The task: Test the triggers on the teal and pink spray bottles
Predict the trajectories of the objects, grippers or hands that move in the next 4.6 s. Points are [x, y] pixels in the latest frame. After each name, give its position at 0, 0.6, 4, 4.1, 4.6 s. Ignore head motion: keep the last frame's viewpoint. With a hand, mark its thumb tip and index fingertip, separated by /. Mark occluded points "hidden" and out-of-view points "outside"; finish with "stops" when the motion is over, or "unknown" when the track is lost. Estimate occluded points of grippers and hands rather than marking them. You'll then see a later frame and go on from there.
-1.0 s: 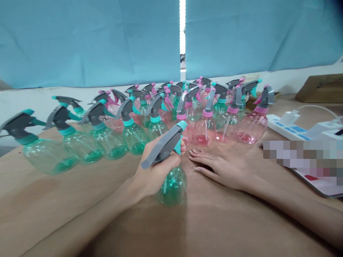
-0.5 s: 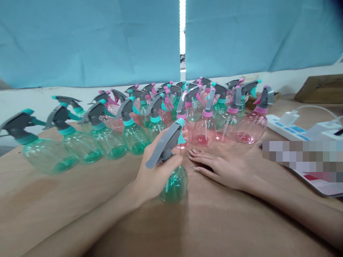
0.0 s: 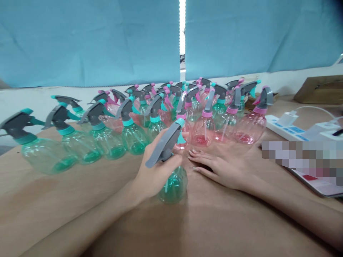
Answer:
left hand: [180, 155]/[183, 134] [180, 156]/[180, 154] unknown

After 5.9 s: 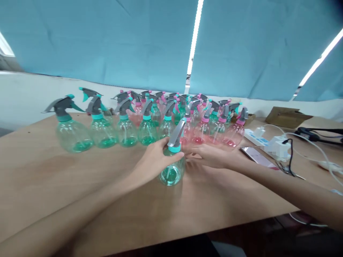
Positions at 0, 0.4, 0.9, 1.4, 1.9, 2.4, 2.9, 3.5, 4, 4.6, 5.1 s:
teal spray bottle with grey trigger head: [173, 158] [89, 170] [17, 155] [36, 139] [40, 138] [38, 130] stops
teal spray bottle with grey trigger head: [71, 128] [71, 128] [71, 128] [72, 137] [73, 137] [62, 157] [120, 180] [181, 162] [183, 154] [174, 148] [172, 153]
left hand: [182, 153]/[178, 148] [95, 162]/[96, 155] [15, 145]/[20, 139] [30, 130]/[30, 124] [28, 129]/[32, 123] outside/[1, 131] [119, 177]/[114, 148] [192, 145]/[194, 134] [190, 139]/[192, 139] [182, 139]/[182, 138] [179, 139]/[184, 130]
right hand: [188, 160]/[180, 158] [133, 158]/[132, 155] [66, 142]/[77, 126] [51, 142]/[79, 125] [49, 141]/[77, 130] [38, 169]/[69, 144] [104, 198]/[124, 168] [177, 176]/[182, 157] [196, 168]/[189, 157] [202, 159]/[195, 151] [192, 162]/[188, 160]

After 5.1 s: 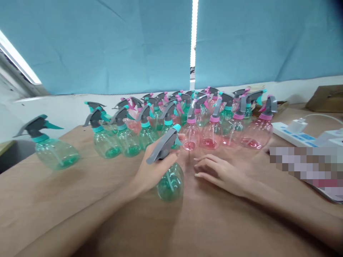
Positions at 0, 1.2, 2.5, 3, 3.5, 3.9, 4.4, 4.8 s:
teal spray bottle with grey trigger head: [169, 169] [170, 166] hidden [171, 163] stops
left hand: [176, 152]/[184, 140] [176, 155]/[179, 151] unknown
right hand: [199, 176]/[196, 171] [201, 184]/[193, 164] [203, 183]/[195, 165] stops

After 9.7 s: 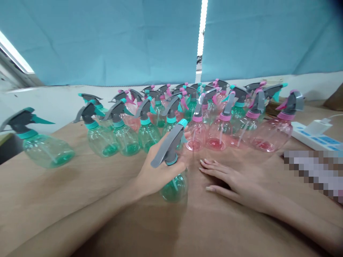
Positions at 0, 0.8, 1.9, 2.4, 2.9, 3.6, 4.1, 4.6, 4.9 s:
left hand: [183, 158]/[190, 133] [182, 158]/[189, 135] [181, 159]/[177, 154] unknown

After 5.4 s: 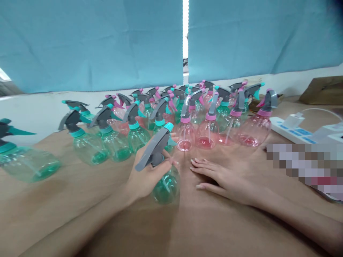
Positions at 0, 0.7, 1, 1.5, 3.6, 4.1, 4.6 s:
teal spray bottle with grey trigger head: [164, 171] [163, 170] [162, 170] [160, 170] [40, 176] [50, 165] [55, 158]
left hand: [172, 159]/[174, 158] [169, 158]/[171, 147] [169, 157]/[171, 149] [169, 160]/[172, 144] [49, 180]/[33, 171] [58, 168]/[43, 161] [64, 161]/[48, 154]

